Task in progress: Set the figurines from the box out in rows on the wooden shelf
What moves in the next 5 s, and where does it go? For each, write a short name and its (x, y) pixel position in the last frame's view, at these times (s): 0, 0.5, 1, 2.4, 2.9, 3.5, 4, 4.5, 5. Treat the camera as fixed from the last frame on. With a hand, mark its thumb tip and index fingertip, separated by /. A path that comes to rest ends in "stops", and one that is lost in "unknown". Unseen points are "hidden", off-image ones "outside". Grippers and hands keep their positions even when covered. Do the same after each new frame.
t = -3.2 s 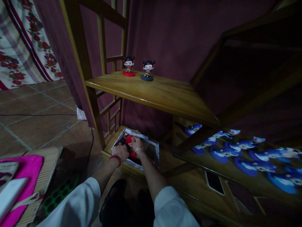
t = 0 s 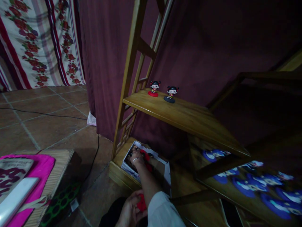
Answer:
round red figurine base: (142, 203) (142, 201) (139, 206) outside outside outside hidden hidden hidden
doll figurine with black hair buns: hidden (135, 152) (141, 159) outside outside outside outside hidden outside
left hand: (141, 197)/(144, 192) (140, 198)/(142, 193) (139, 203)/(139, 194) outside/(131, 217) outside unknown
right hand: (131, 157)/(132, 150) (133, 156)/(133, 151) (144, 157)/(145, 156) outside/(166, 203) outside/(172, 219) unknown

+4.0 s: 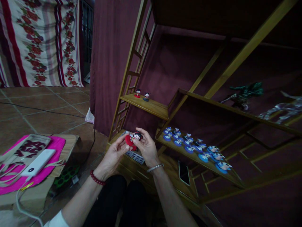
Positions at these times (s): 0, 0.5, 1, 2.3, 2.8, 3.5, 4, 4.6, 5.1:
round red figurine base: (129, 141) (128, 141) (128, 141) (126, 144) (127, 141) (128, 139) (131, 135) (131, 132) (130, 129)
doll figurine with black hair buns: (136, 136) (134, 136) (134, 137) (131, 139) (132, 135) (133, 133) (135, 130) (135, 127) (134, 125)
left hand: (131, 146)/(130, 133) (130, 146)/(129, 134) (129, 145)/(130, 135) (126, 147)/(131, 141) (128, 143)/(131, 136) (130, 142)/(132, 134) (132, 138)/(133, 131) (132, 135)/(134, 128) (131, 131)/(132, 124)
right hand: (134, 140)/(137, 129) (132, 140)/(134, 129) (131, 141)/(132, 130) (131, 144)/(126, 134) (131, 140)/(130, 126) (133, 138)/(133, 125) (133, 135)/(132, 129) (133, 130)/(131, 125) (132, 127)/(130, 123)

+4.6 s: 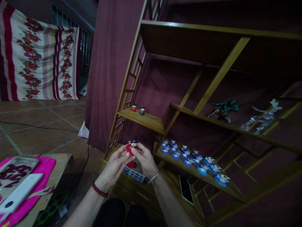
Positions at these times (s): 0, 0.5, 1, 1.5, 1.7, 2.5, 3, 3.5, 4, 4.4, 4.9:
round red figurine base: (130, 150) (128, 147) (131, 144) (135, 142) (137, 137) (148, 117) stops
doll figurine with black hair buns: (134, 144) (132, 142) (134, 139) (138, 136) (140, 132) (151, 112) stops
left hand: (131, 153)/(132, 145) (129, 150)/(130, 141) (132, 147)/(131, 140) (137, 145)/(135, 140) (139, 140)/(137, 136) (150, 128)/(154, 122) (152, 124)/(152, 122) (154, 121)/(153, 119) stops
right hand: (132, 148)/(129, 143) (131, 145)/(128, 141) (133, 143)/(131, 139) (137, 140)/(135, 137) (139, 136)/(138, 133) (149, 113)/(148, 114) (150, 114)/(150, 114) (150, 116)/(149, 115) (150, 117)/(150, 115) (151, 116)/(151, 113) (151, 116)/(153, 111)

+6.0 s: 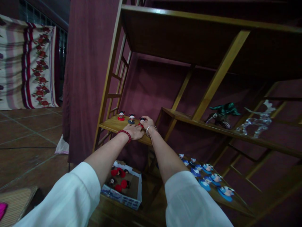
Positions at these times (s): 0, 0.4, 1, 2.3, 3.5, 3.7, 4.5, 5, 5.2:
left hand: (145, 132)/(142, 129) (145, 132)/(143, 129) (145, 131)/(142, 129) (144, 131)/(141, 130) (128, 125)/(126, 121) stops
right hand: (141, 122)/(141, 118) (141, 122)/(141, 117) (142, 122)/(143, 118) (140, 126)/(144, 122) (127, 124)/(129, 121) stops

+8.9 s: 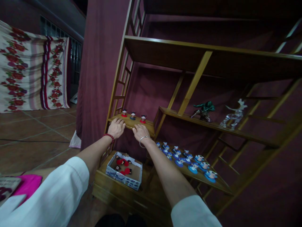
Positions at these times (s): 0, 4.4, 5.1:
left hand: (125, 124)/(125, 122) (120, 168)/(119, 166) (119, 168)/(117, 167)
right hand: (133, 128)/(134, 126) (131, 172)/(130, 171) (130, 172)/(129, 168)

